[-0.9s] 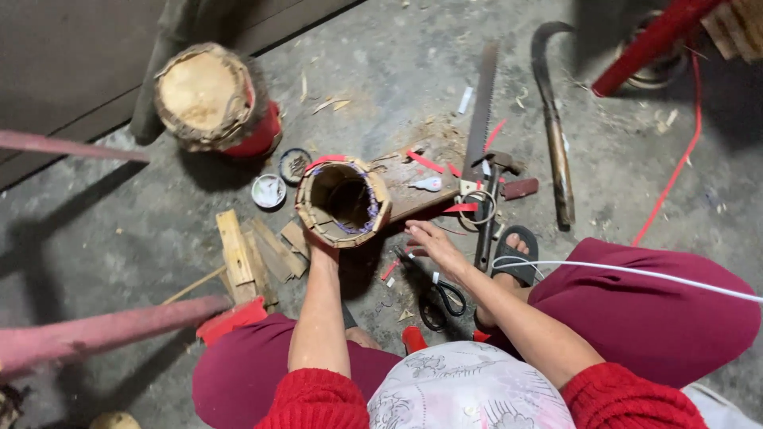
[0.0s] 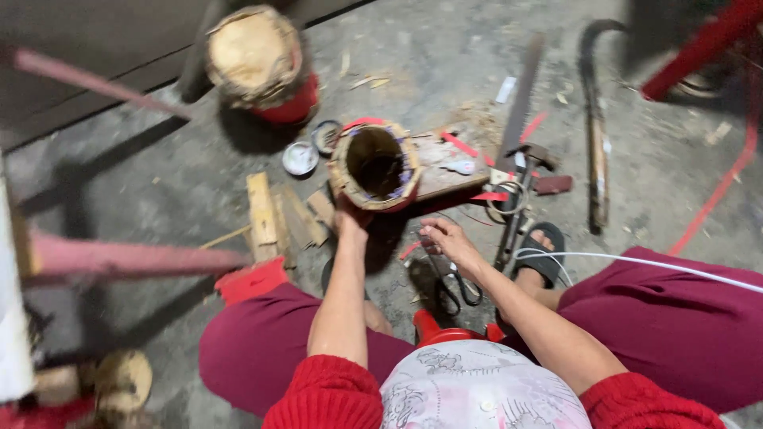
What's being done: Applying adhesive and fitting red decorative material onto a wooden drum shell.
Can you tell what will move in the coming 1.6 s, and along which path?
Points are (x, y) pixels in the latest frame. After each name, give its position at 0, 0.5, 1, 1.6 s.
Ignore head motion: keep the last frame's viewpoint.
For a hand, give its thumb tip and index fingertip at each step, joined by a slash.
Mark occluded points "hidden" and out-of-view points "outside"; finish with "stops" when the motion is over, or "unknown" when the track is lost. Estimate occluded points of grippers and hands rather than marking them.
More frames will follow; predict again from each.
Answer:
left hand: (341, 165)/(357, 178) (306, 227)/(310, 223) (268, 236)/(269, 227) (183, 349)/(172, 332)
right hand: (425, 228)/(421, 223) (372, 243)/(366, 238) (359, 241)/(356, 236) (358, 243)/(356, 240)

